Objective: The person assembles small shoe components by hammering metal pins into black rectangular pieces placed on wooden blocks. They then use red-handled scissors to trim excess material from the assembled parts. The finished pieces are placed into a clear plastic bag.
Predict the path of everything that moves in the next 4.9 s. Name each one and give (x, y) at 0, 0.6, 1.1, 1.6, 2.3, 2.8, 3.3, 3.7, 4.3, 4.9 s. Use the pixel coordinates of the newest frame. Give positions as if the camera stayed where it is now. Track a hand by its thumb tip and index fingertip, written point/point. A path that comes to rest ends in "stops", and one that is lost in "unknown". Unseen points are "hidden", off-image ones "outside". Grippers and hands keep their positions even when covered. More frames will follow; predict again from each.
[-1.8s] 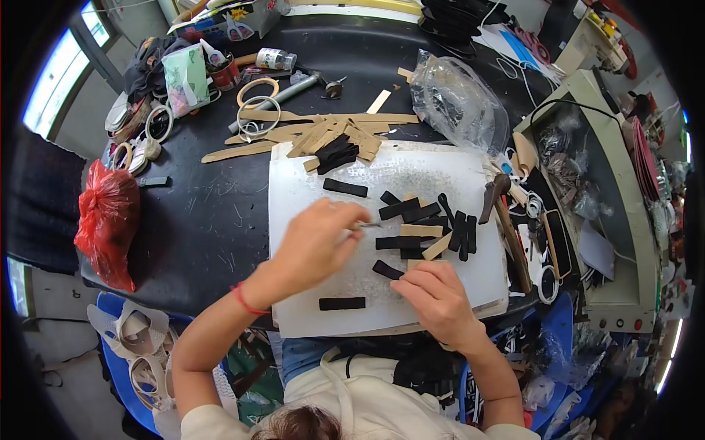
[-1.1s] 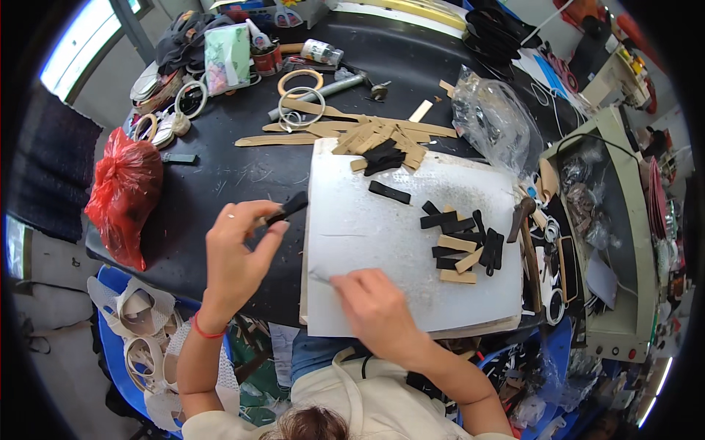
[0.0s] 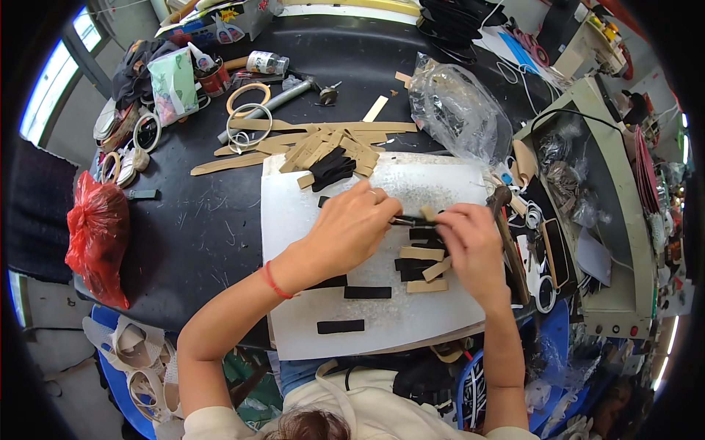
slim metal punch: (401, 221) (320, 257) (353, 276) (359, 272) (298, 239) (294, 246) (394, 252) (301, 240) (369, 246) (391, 259)
black fabric strip: hidden hidden hidden hidden (315, 242) (312, 270) stops
black fabric strip: hidden hidden hidden hidden hidden (407, 227) (399, 249) (309, 237) (306, 240) (303, 244)
black fabric strip: hidden hidden hidden hidden hidden hidden hidden hidden (442, 245) (414, 247)
tan fabric strip: hidden hidden hidden hidden (355, 263) (359, 279) stops
tan fabric strip: hidden (435, 214) (435, 214) (435, 214) (435, 214) (435, 214) (435, 214) (414, 216) (377, 242) hidden
tan fabric strip: (437, 268) (437, 268) (437, 268) (437, 268) (437, 268) (437, 268) (437, 268) (437, 268) (437, 268) (431, 288)
left hand: (379, 224)/(393, 210) (315, 265)/(318, 257) (343, 281)/(350, 272) (350, 288)/(360, 274) (296, 245)/(298, 239) (297, 253)/(299, 240) (375, 261)/(394, 244) (294, 248)/(298, 237) (357, 252)/(364, 242) (379, 260)/(389, 246)
right hand: (443, 230)/(442, 218) (441, 232)/(438, 222) (431, 260)/(431, 245) (411, 257)/(409, 246) (375, 271)/(370, 261) (421, 241)/(416, 229) (449, 234)/(447, 225) (430, 228)/(423, 215) (446, 265)/(447, 252) (440, 310)/(435, 292)

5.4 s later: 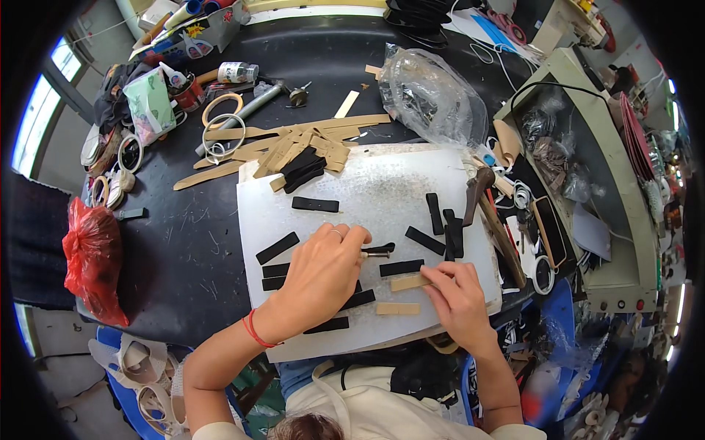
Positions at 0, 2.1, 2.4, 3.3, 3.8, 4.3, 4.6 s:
slim metal punch: (374, 254) (338, 249) (350, 237) (378, 204) (363, 248) (285, 238) (276, 242)
black fabric strip: hidden hidden hidden (450, 208) (382, 228) stops
black fabric strip: hidden (416, 206) (380, 219) (370, 248) stops
black fabric strip: (425, 240) (425, 240) (425, 240) (425, 240) (425, 240) (389, 266) (384, 265)
tan fabric strip: (409, 283) (394, 295) stops
left hand: (357, 258)/(366, 243) (333, 258)/(337, 246) (343, 249)/(346, 235) (375, 214)/(375, 204) (362, 258)/(361, 245) (288, 252)/(287, 237) (280, 253)/(277, 244)
right hand: (430, 287)/(429, 272) (429, 231)/(424, 215) (403, 233)/(397, 218) (443, 228)/(446, 212) (402, 228)/(398, 215) (412, 268)/(412, 260) (417, 275)/(410, 267)

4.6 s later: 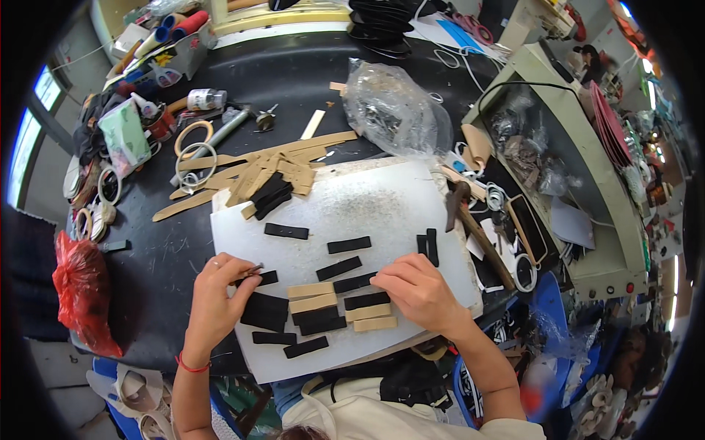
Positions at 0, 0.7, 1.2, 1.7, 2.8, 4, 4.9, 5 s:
wooden-handled hammer: (462, 211) (462, 211) (462, 211) (462, 211) (467, 214) (314, 244) (308, 203) (316, 249)
slim metal punch: (251, 269) (253, 276) (254, 248) (238, 256) (235, 245) (246, 235) (256, 244) (242, 231)
black fabric strip: (432, 246) (427, 240) (270, 256) (250, 268) stops
black fabric strip: (422, 245) (422, 245) (418, 250) (415, 254) (358, 218) stops
left hand: (256, 280)/(252, 272) (257, 285)/(256, 274) (261, 258)/(257, 247) (242, 261)/(241, 253) (250, 257)/(251, 250) (258, 252)/(252, 243) (255, 262)/(252, 255) (252, 251)/(248, 245)
right hand: (390, 289)/(382, 282) (434, 261)/(437, 241) (325, 249)/(321, 233) (425, 268)/(428, 253) (472, 247)/(476, 237) (334, 274)/(365, 259) (327, 246)/(367, 230) (338, 274)/(369, 259)

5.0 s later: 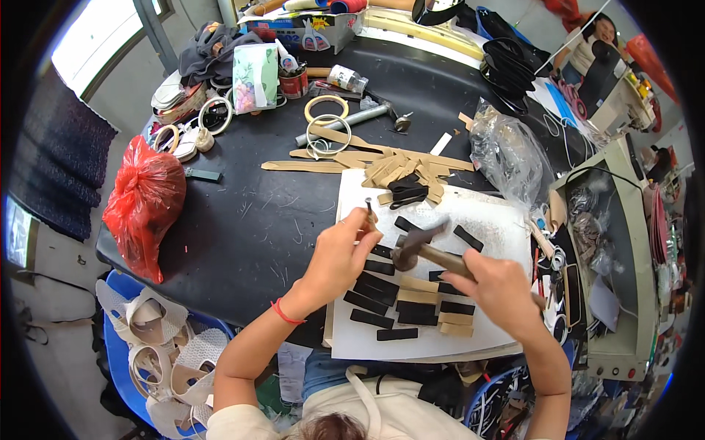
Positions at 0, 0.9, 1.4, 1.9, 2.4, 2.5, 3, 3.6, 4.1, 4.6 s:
wooden-handled hammer: (430, 251) (449, 239) (423, 265) (552, 225) (424, 264) (424, 267) (468, 230) (429, 284) (523, 228) (469, 326)
slim metal punch: (370, 212) (355, 231) (346, 242) (380, 258) (359, 256) (361, 258) (387, 270) (359, 252) (375, 266) (341, 259)
left hand: (373, 233)/(371, 226) (370, 272)/(375, 265) (359, 255)/(358, 246) (368, 272)/(368, 263) (371, 269)/(371, 259) (373, 271)/(374, 262) (380, 286)/(383, 277) (370, 268)/(370, 259) (369, 279)/(368, 277) (364, 286)/(353, 271)
right hand: (447, 278)/(476, 273) (453, 269)/(483, 264) (440, 289)/(467, 285) (499, 272)/(501, 259) (443, 288)/(470, 285) (443, 289)/(470, 285) (479, 269)/(500, 270) (446, 306)/(473, 301) (488, 274)/(503, 268) (405, 297)/(420, 295)

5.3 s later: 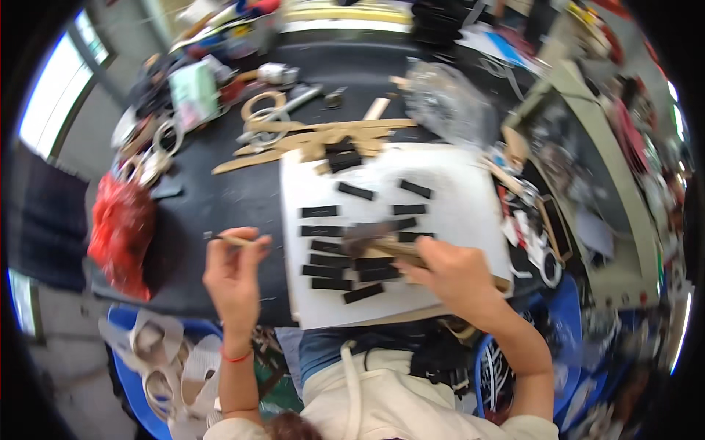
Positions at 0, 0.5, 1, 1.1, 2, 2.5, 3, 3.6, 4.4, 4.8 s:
wooden-handled hammer: (383, 243) (419, 246) (511, 181) (362, 205) (521, 154) (377, 257) (376, 254) (367, 268) (354, 239) (389, 239)
slim metal punch: (229, 240) (302, 247) (340, 257) (339, 256) (328, 252) (294, 245) (301, 268) (310, 261) (292, 271) (284, 276)
left hand: (252, 243)/(250, 235) (315, 255)/(312, 246) (333, 267)/(331, 254) (332, 263)/(326, 252) (323, 265)/(323, 254) (308, 255)/(305, 245) (311, 276)/(310, 270) (315, 274)/(309, 261) (318, 284)/(314, 275) (300, 283)/(295, 268)
right hand: (403, 268)/(426, 259) (433, 265)/(455, 259) (426, 250)/(444, 237) (395, 247)/(425, 236) (470, 218)/(485, 212) (402, 268)/(422, 261) (404, 270)/(423, 261) (406, 277)/(420, 265) (397, 267)/(411, 252) (406, 259)/(431, 251)

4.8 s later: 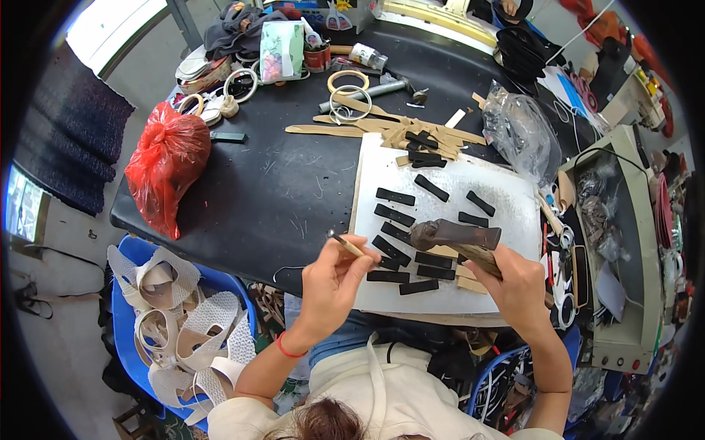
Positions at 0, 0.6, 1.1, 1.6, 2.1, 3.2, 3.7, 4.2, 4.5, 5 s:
wooden-handled hammer: (459, 242) (511, 220) (439, 272) (440, 273) (466, 246) (486, 251) (464, 285) (493, 258) (502, 251) (504, 240)
slim metal punch: (350, 246) (395, 271) (390, 265) (375, 263) (375, 249) (421, 273) (406, 273) (420, 267) (426, 213) (430, 217)
left hand: (364, 258)/(364, 242) (391, 279)/(392, 272) (388, 275)/(386, 264) (380, 274)/(380, 268) (385, 262)/(374, 256) (425, 288)/(422, 277) (410, 288)/(411, 277) (418, 284)/(417, 270) (436, 225)/(432, 211) (438, 230)/(433, 223)
right hand: (469, 265)/(493, 264) (499, 263)/(517, 260) (471, 293)/(486, 285) (468, 294)/(485, 287) (485, 275)/(508, 273) (504, 288)/(523, 283) (486, 308)/(500, 300) (506, 281)/(527, 283) (510, 280)/(529, 283) (512, 268)/(529, 268)

